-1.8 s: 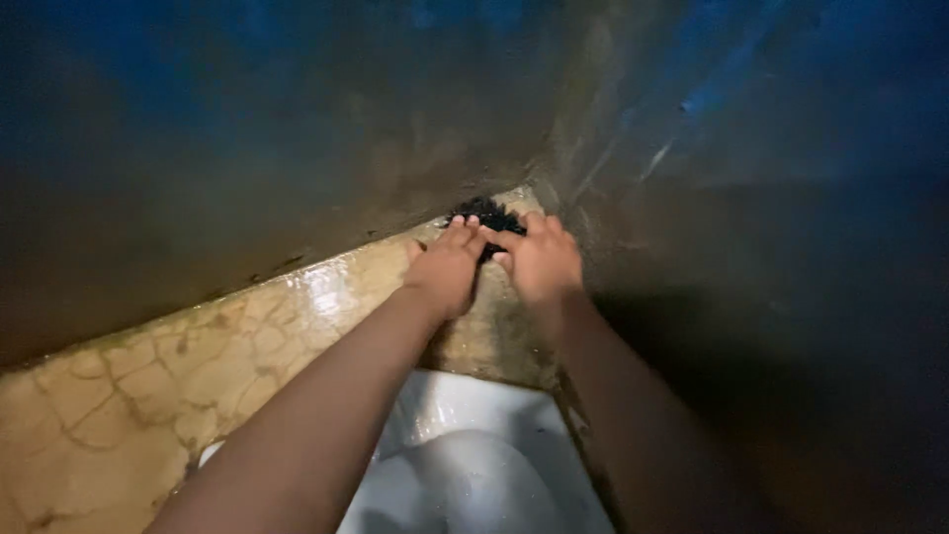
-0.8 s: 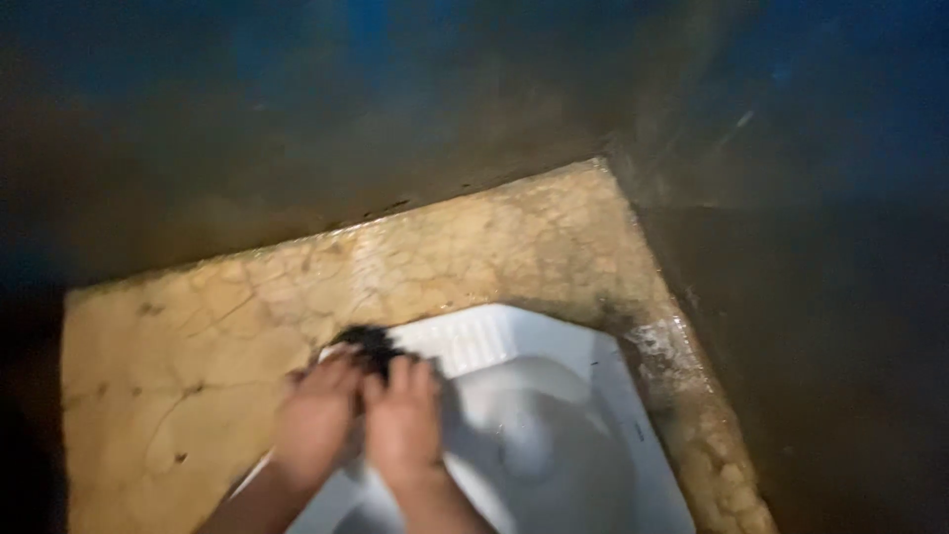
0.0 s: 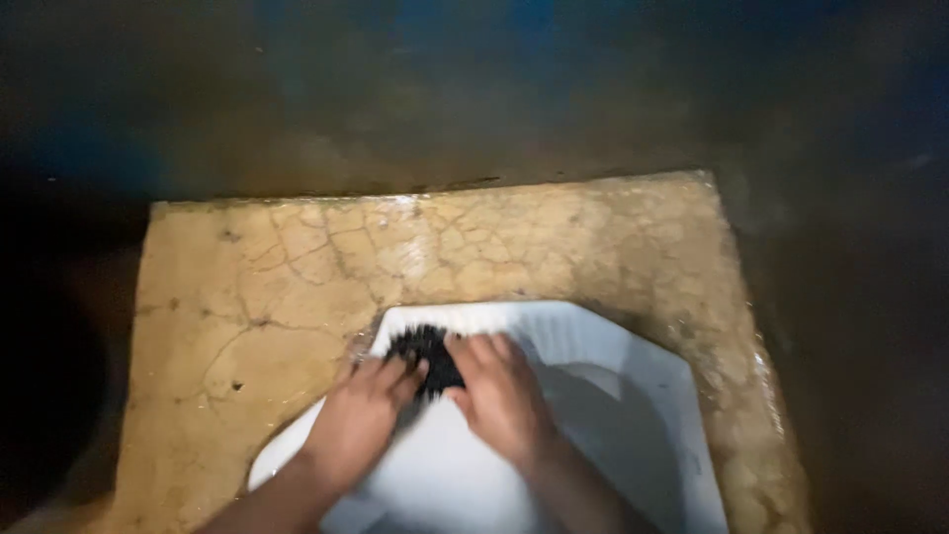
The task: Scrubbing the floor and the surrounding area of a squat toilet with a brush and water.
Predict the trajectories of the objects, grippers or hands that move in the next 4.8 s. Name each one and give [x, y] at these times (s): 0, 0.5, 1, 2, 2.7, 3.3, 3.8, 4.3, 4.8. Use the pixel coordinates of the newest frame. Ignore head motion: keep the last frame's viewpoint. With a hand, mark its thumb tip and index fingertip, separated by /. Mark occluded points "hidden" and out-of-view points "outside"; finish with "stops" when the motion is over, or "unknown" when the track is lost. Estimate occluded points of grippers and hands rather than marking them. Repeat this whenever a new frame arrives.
black bristle scrub brush: [426, 360] [396, 300] [389, 329] [371, 284] [372, 288] [283, 367] [641, 342] [742, 424] [691, 316]
left hand: [395, 405]/[420, 365] [376, 323]/[390, 316] [365, 349]/[379, 328] [349, 320]/[369, 288] [353, 328]/[368, 295] [261, 425]/[281, 366] [621, 368]/[631, 329] [718, 439]/[730, 419] [666, 343]/[681, 307]
right hand: [451, 399]/[454, 342] [407, 333]/[420, 295] [368, 355]/[405, 338] [358, 323]/[392, 287] [361, 329]/[392, 296] [280, 412]/[312, 372] [607, 358]/[654, 352] [703, 441]/[749, 446] [686, 323]/[712, 334]

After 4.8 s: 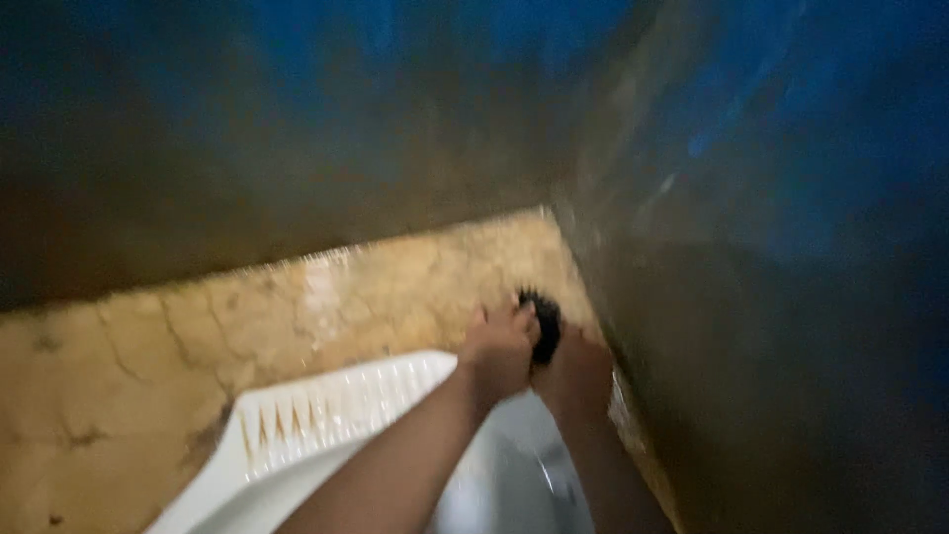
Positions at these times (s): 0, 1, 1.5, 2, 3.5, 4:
black bristle scrub brush: [538, 326] [324, 219] [511, 195] [447, 197] [507, 138] [387, 175]
left hand: [524, 355]/[531, 321] [260, 263]/[239, 195] [256, 205]/[288, 138] [238, 183]/[287, 134] [169, 146]/[234, 92] [153, 168]/[204, 116]
right hand: [534, 333]/[559, 338] [304, 238]/[333, 233] [485, 203]/[518, 202] [426, 218]/[466, 199] [481, 159]/[520, 137] [387, 209]/[417, 174]

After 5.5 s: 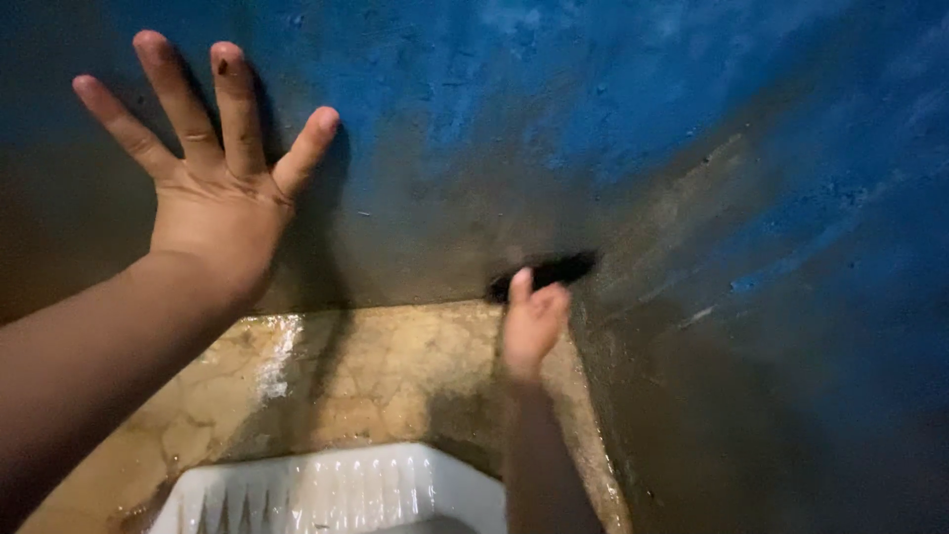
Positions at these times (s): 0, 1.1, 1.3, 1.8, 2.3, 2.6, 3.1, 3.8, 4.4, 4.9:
black bristle scrub brush: [544, 274] [167, 247] [227, 248] [330, 219] [311, 208] [317, 211] [171, 230] [54, 250] [11, 327] [1, 331]
left hand: [241, 184]/[325, 127] [93, 179]/[88, 99] [56, 183]/[92, 120] [64, 212]/[85, 104] [24, 207]/[36, 98] outside/[59, 107] outside outside outside outside
right hand: [522, 274]/[534, 287] [176, 286]/[203, 252] [225, 281]/[258, 253] [291, 236]/[347, 227] [290, 239]/[336, 209] [282, 232]/[335, 217] [197, 266]/[188, 214] [98, 287]/[65, 233] [60, 337]/[13, 317] [55, 331]/outside

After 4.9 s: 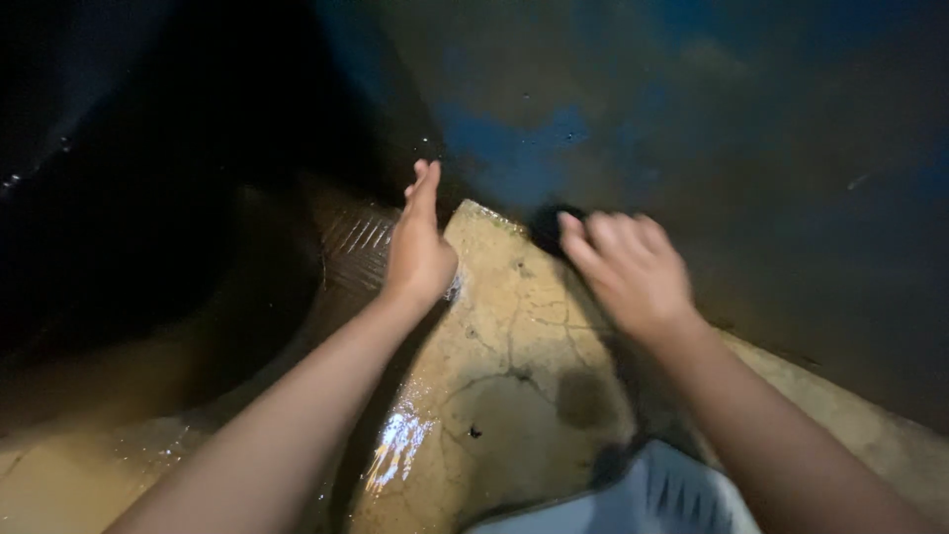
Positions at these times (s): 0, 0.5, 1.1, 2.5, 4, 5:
black bristle scrub brush: [564, 234] [414, 323] [431, 305] [448, 349] [464, 299] [445, 460]
left hand: [428, 244]/[429, 162] [393, 263]/[397, 225] [372, 254]/[384, 258] [379, 259]/[391, 310] [393, 277]/[391, 264] [453, 293]/[449, 277]
right hand: [599, 256]/[570, 217] [438, 364]/[423, 306] [436, 343]/[443, 284] [475, 374]/[470, 325] [475, 333]/[485, 283] [475, 485]/[443, 440]

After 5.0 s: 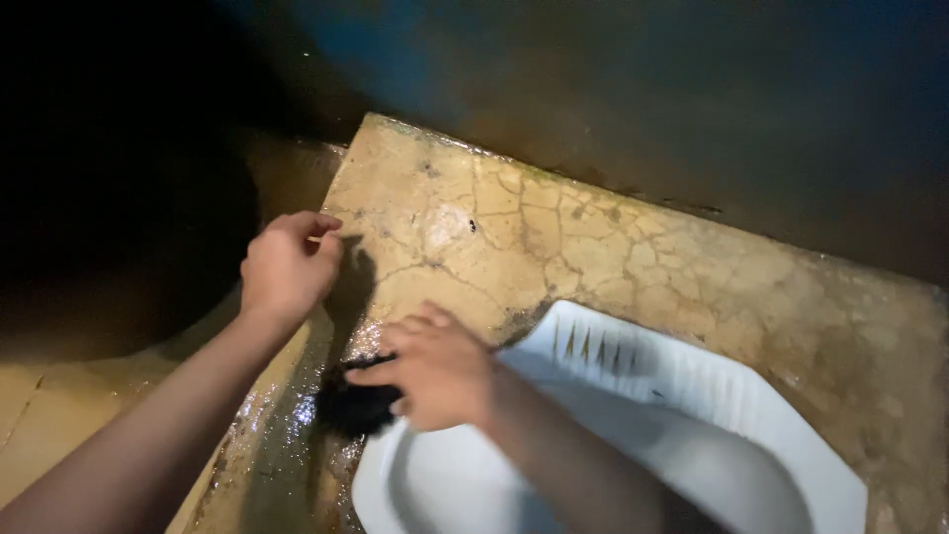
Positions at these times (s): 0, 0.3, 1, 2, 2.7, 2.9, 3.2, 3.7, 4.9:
black bristle scrub brush: [360, 396] [552, 337] [540, 319] [492, 358] [436, 331] [457, 330] [500, 309] [568, 291] [677, 385]
left hand: [333, 237]/[331, 224] [338, 254]/[337, 241] [342, 265]/[344, 255] [372, 292]/[375, 283] [414, 338]/[410, 316] [436, 344]/[438, 313] [474, 317]/[480, 289] [544, 294]/[539, 254] [650, 377]/[648, 362]
right hand: [399, 412]/[355, 378] [579, 350]/[532, 325] [587, 320]/[517, 310] [507, 353]/[467, 356] [459, 340]/[422, 328] [471, 329]/[451, 309] [509, 315]/[498, 289] [578, 302]/[571, 275] [669, 417]/[700, 387]

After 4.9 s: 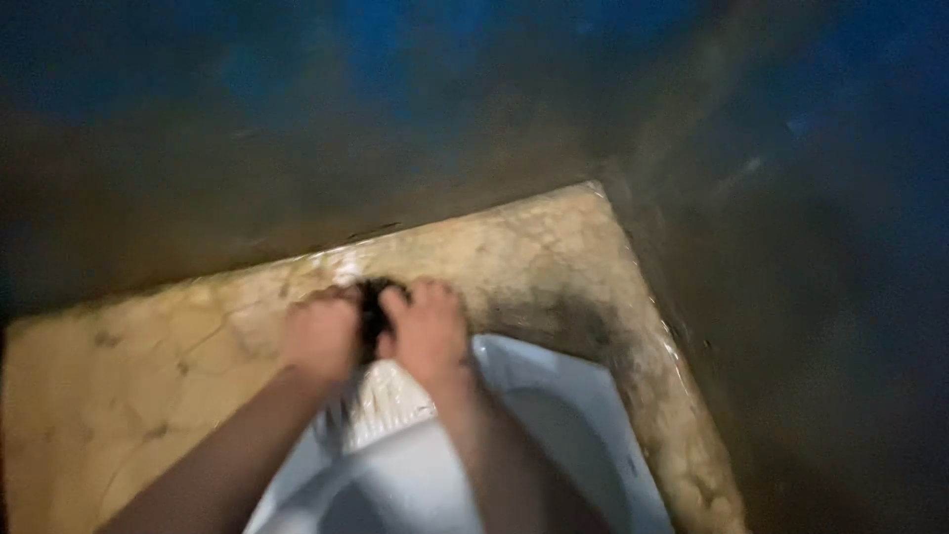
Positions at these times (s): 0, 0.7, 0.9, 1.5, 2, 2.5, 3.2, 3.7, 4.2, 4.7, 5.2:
black bristle scrub brush: [377, 313] [643, 272] [648, 265] [603, 187] [692, 267] [710, 345] outside [799, 427] outside outside outside
left hand: [352, 322]/[347, 309] [639, 299]/[635, 281] [624, 290]/[627, 282] [578, 226]/[576, 200] [656, 293]/[667, 270] [685, 372]/[688, 352] outside [768, 457]/[791, 435] outside outside outside
right hand: [381, 345]/[389, 303] [635, 306]/[662, 278] [634, 296]/[656, 266] [589, 216]/[615, 183] [695, 285]/[696, 289] [705, 360]/[705, 354] outside [796, 459]/[808, 451] outside outside outside

